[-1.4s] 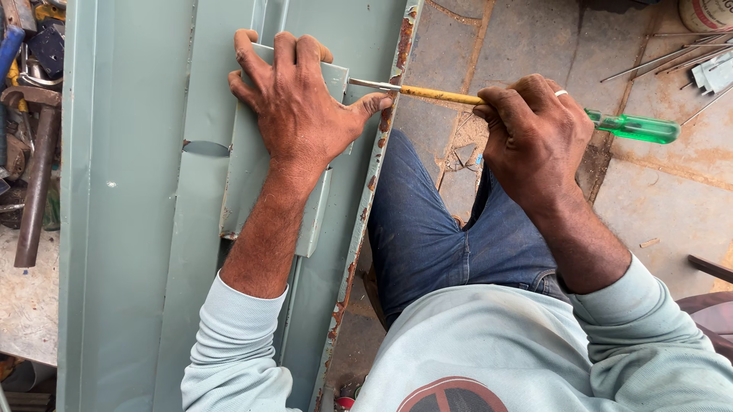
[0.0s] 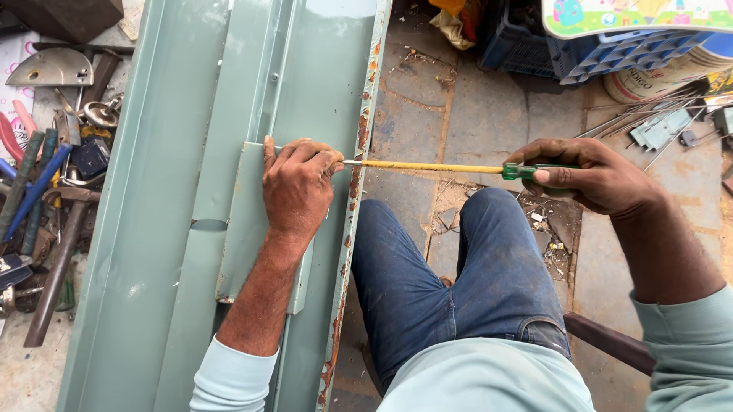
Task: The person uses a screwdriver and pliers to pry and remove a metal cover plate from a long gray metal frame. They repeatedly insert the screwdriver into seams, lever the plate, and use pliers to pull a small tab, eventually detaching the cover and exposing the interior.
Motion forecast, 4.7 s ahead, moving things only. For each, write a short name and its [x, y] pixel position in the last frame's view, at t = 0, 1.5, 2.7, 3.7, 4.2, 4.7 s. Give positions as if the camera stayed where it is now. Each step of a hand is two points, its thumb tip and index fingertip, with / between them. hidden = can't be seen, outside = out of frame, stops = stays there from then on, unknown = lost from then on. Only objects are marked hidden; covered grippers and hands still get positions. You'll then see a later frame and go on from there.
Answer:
left hand: [339, 161]/[340, 159] [330, 168]/[325, 151] [327, 169]/[314, 151] stops
right hand: [535, 176]/[509, 164] [519, 200]/[524, 178] [523, 189]/[529, 168] [520, 197]/[525, 179] [533, 189]/[528, 173] [529, 201]/[530, 186]

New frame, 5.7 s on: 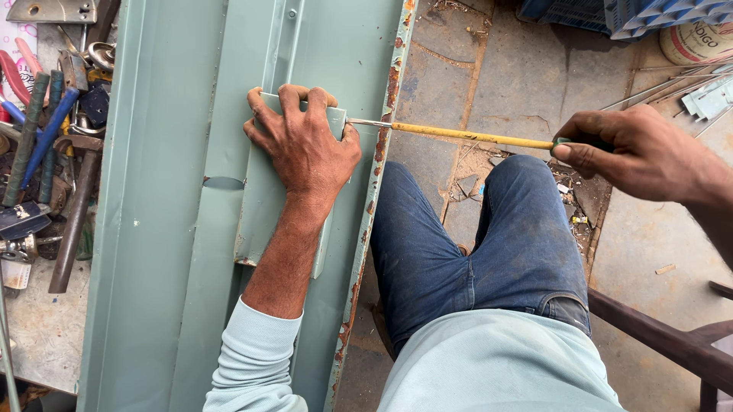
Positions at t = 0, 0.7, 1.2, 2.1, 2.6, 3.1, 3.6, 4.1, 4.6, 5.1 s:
long screwdriver with yellow shaft and green handle: [486, 137] [486, 136] [447, 79] [324, 35] [324, 35] [324, 35] [324, 35] [324, 35] [324, 48] [438, 128]
left hand: [347, 129]/[326, 104] [350, 127]/[326, 105] [348, 127]/[324, 104] [345, 124]/[315, 96] [329, 130]/[311, 100] [319, 124]/[307, 102] [327, 127]/[311, 103] [324, 133]/[320, 108] [334, 138]/[318, 107] [357, 120]/[318, 103]
right hand: [552, 156]/[563, 157] [554, 146]/[564, 156] [516, 115]/[523, 107] [348, 125]/[352, 121] [345, 123]/[348, 120] [344, 125]/[341, 119] [339, 124]/[343, 118] [333, 126]/[341, 124] [367, 72]/[363, 43] [506, 152]/[505, 133]

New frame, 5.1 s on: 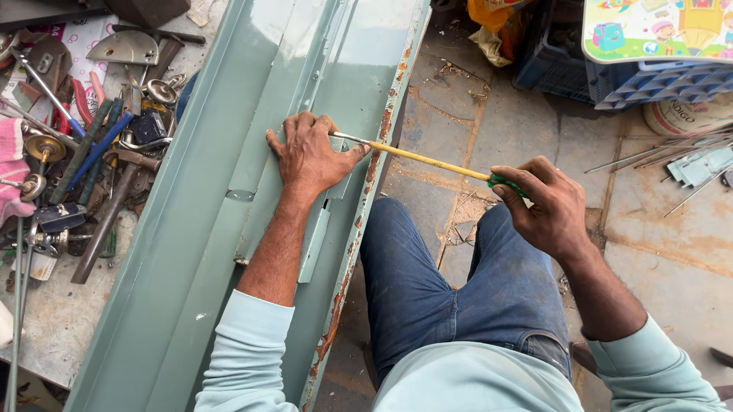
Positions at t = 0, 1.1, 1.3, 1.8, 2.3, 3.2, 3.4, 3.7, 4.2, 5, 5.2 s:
long screwdriver with yellow shaft and green handle: [435, 162] [448, 164] [450, 163] [459, 158] [463, 156] [462, 150] [461, 151] [465, 151] [466, 143] [467, 157] [467, 156]
left hand: [365, 151]/[333, 135] [373, 162]/[336, 138] [372, 161]/[336, 139] [371, 161]/[335, 137] [353, 157]/[336, 141] [344, 160]/[338, 140] [344, 161]/[338, 140] [342, 160]/[339, 139] [349, 149]/[347, 138] [335, 155]/[326, 146] [329, 155]/[322, 143]
right hand: [493, 187]/[493, 171] [511, 182]/[508, 165] [513, 181]/[511, 163] [517, 170]/[524, 153] [523, 173]/[533, 155] [525, 164]/[536, 145] [524, 168]/[532, 150] [527, 148]/[528, 139] [523, 167]/[531, 146] [519, 188]/[529, 171] [514, 188]/[524, 172]

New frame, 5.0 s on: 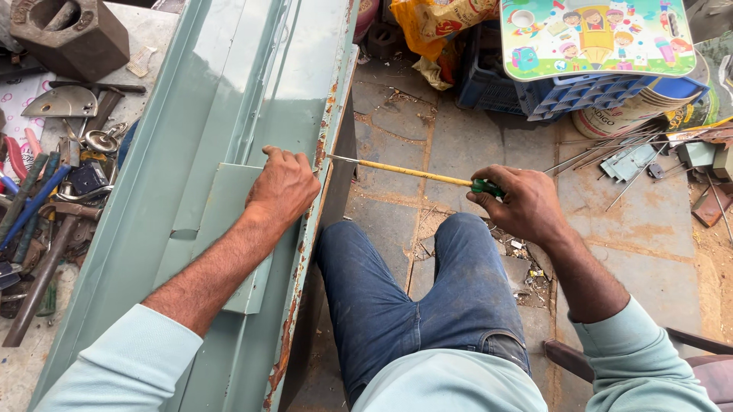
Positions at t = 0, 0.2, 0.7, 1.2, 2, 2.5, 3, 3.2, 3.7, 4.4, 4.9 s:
long screwdriver with yellow shaft and green handle: [418, 174] [418, 174] [287, 127] [257, 139] [241, 153] stops
pliers with red and pink handles: [24, 158] [24, 158] [24, 158] [24, 158] [24, 158] [24, 158] [24, 158] [27, 165] [32, 178] [12, 102] [393, 261]
left hand: [295, 183]/[285, 176] [289, 183]/[281, 173] [283, 200]/[281, 189] [177, 274]/[163, 271] [298, 213]/[243, 180] [295, 204]/[244, 174] [207, 158]/[177, 154] [73, 128]/[39, 130] [70, 154]/[36, 156] [24, 115]/[28, 111] [376, 322]/[369, 305]
right hand: [469, 198]/[476, 181] [465, 199]/[472, 183] [350, 152]/[346, 136] [323, 156]/[295, 141] [299, 194]/[300, 189] [299, 191]/[299, 185] [301, 190]/[301, 187] [307, 188]/[305, 182] [308, 199]/[310, 197] [314, 191]/[314, 179] [432, 269]/[353, 246]

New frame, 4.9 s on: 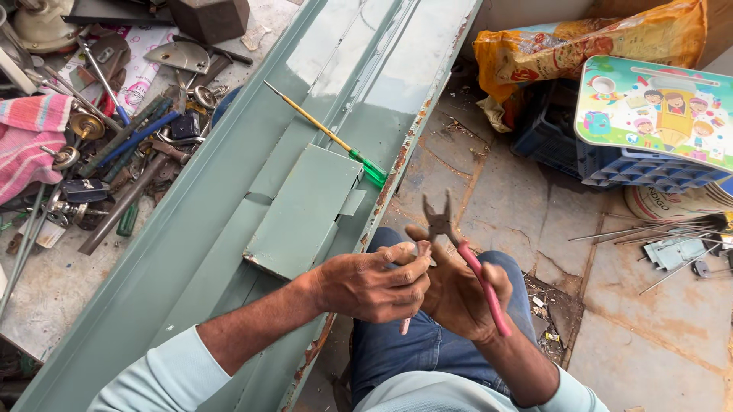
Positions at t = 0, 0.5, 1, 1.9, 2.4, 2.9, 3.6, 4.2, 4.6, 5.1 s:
pliers with red and pink handles: [449, 254] [466, 265] [427, 207] [401, 172] [402, 176] [399, 175] [415, 173] [402, 174] [400, 180] [407, 185]
left hand: [418, 308]/[415, 290] [357, 194]/[337, 158] [357, 189]/[341, 154] [361, 190]/[343, 151] [363, 190]/[345, 151] [362, 189]/[343, 150] [414, 191]/[410, 148] [416, 190]/[408, 156] [432, 198]/[430, 208] [403, 163]/[423, 176]
right hand: [489, 267]/[410, 234] [463, 276]/[444, 228] [433, 229]/[422, 214] [412, 184]/[419, 150] [410, 189]/[428, 165] [413, 182]/[425, 160] [403, 187]/[427, 161] [455, 206]/[444, 162] [450, 189]/[441, 170] [443, 205]/[445, 163]

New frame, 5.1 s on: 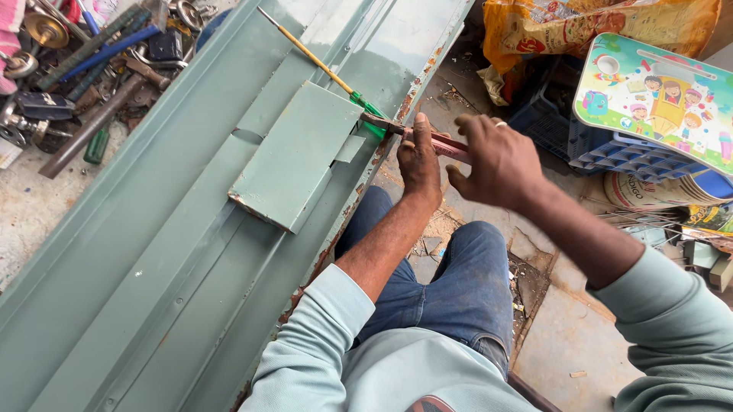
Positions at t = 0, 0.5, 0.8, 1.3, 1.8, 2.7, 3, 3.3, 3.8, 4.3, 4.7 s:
pliers with red and pink handles: [426, 137] [426, 130] [425, 134] [425, 123] [428, 131] [433, 137] [430, 124] [426, 135] [430, 123] [428, 137] [439, 130]
left hand: [417, 118]/[435, 137] [415, 119]/[433, 124] [431, 108]/[428, 114] [423, 105]/[436, 104] [441, 120]/[430, 112] [440, 132]/[431, 112] [432, 129]/[432, 115] [438, 118]/[432, 110] [437, 123]/[435, 108] [435, 123]/[427, 111] [451, 130]/[451, 107]
right hand: [455, 168]/[464, 124] [461, 152]/[472, 130] [450, 176]/[464, 126] [464, 119]/[470, 112] [455, 171]/[457, 144] [457, 173]/[465, 150] [459, 126]/[471, 106] [458, 180]/[473, 123] [462, 123]/[469, 99] [447, 176]/[461, 129] [486, 132]/[489, 101]

